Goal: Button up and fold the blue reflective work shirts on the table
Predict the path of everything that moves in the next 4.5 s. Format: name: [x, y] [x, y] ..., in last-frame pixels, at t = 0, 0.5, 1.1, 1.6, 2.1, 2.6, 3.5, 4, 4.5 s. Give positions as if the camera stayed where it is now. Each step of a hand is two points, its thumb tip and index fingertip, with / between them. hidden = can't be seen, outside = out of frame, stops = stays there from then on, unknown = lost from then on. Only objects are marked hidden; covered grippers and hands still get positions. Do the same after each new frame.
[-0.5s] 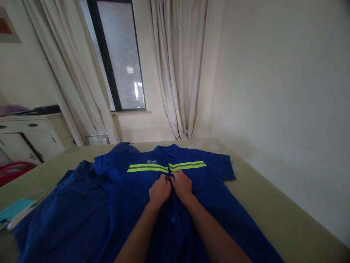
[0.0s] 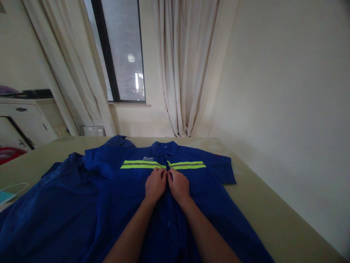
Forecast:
blue work shirt with reflective stripes: [168, 197] [168, 198] [169, 206] [169, 233] [171, 223] [169, 226] [169, 228] [171, 226] [170, 218]
left hand: [165, 171]/[167, 172] [165, 170]/[167, 173] [166, 190]/[173, 175] [164, 217]/[173, 201] [168, 173]/[170, 172] [169, 172]/[171, 174] [170, 173]/[172, 174] [172, 179]/[177, 171] unknown
right hand: [169, 173]/[168, 175] [169, 174]/[168, 176] [175, 179]/[172, 175] [173, 178]/[170, 176] [173, 178]/[171, 176] [174, 176]/[172, 175] [175, 175]/[173, 177] [182, 169]/[179, 166] [177, 161]/[174, 157]

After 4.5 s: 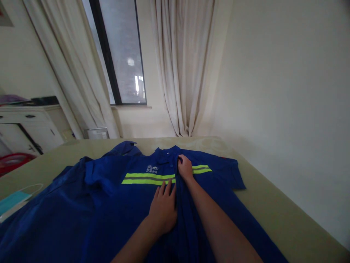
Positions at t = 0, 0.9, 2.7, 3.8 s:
blue work shirt with reflective stripes: [174, 213] [179, 198] [182, 235] [173, 207]
right hand: [179, 159]/[175, 156] [193, 258]/[186, 227] [253, 231]/[233, 214] [208, 214]/[204, 215]

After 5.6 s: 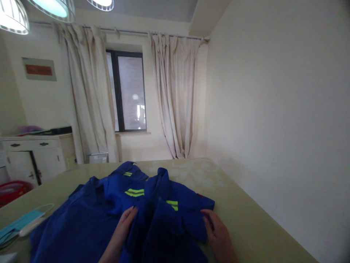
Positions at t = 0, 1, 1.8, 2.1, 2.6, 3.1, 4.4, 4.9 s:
blue work shirt with reflective stripes: [159, 213] [126, 186] [119, 195] [119, 195] [120, 195] [120, 193] [147, 206] [167, 209]
left hand: [142, 202]/[144, 201] [114, 166]/[117, 158] [172, 216]/[175, 203] [172, 222]/[178, 206] [152, 214]/[156, 199] [144, 195]/[145, 206] [148, 203]/[148, 200] [134, 197]/[128, 191]
right hand: [204, 215]/[199, 211] [200, 223]/[197, 222] [178, 210]/[172, 205] [177, 213]/[171, 209] [175, 214]/[170, 209] [174, 204]/[172, 201] [175, 208]/[172, 201] unknown

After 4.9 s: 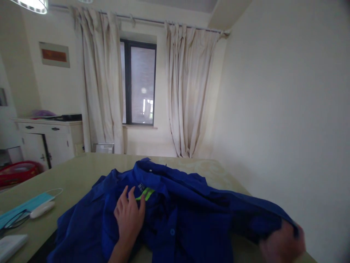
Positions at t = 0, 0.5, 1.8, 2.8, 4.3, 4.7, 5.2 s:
blue work shirt with reflective stripes: [175, 212] [178, 217] [183, 192] [186, 211] [189, 221] [184, 196] [183, 195]
left hand: [141, 195]/[134, 187] [136, 200]/[136, 199] [156, 170]/[158, 171] [153, 214]/[158, 200] outside/[188, 229] [178, 206]/[179, 197] [187, 228]/[189, 223]

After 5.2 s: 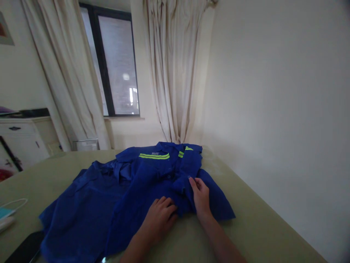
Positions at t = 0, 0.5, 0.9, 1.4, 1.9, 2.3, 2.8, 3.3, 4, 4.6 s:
left hand: [177, 216]/[179, 210] [144, 185]/[145, 187] [168, 195]/[169, 196] [167, 193]/[167, 193] [167, 194]/[167, 193] [169, 195]/[171, 195] [168, 198]/[171, 197] [173, 210]/[177, 210] [168, 204]/[173, 201] [171, 206]/[175, 205]
right hand: [191, 177]/[190, 181] [180, 186]/[181, 180] [172, 195]/[174, 187] [171, 196]/[170, 193] [171, 195]/[171, 194] [173, 195]/[171, 194] [174, 195]/[173, 195] [181, 192]/[176, 190] [179, 192]/[173, 193] [174, 196]/[173, 196]

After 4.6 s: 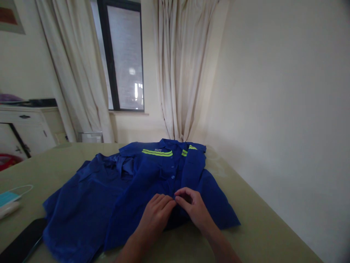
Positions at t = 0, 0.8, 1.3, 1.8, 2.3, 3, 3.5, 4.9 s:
left hand: [173, 205]/[177, 205] [172, 202]/[175, 203] [173, 203]/[173, 204] [172, 199]/[173, 200] [172, 199]/[174, 200] [172, 198]/[171, 204] [173, 204]/[172, 205] [166, 223]/[174, 214]
right hand: [177, 195]/[175, 195] [176, 199]/[173, 200] [175, 202]/[172, 202] [173, 203]/[171, 198] [175, 200]/[173, 198] [175, 202]/[174, 198] [175, 203]/[175, 199] [174, 215]/[181, 218]

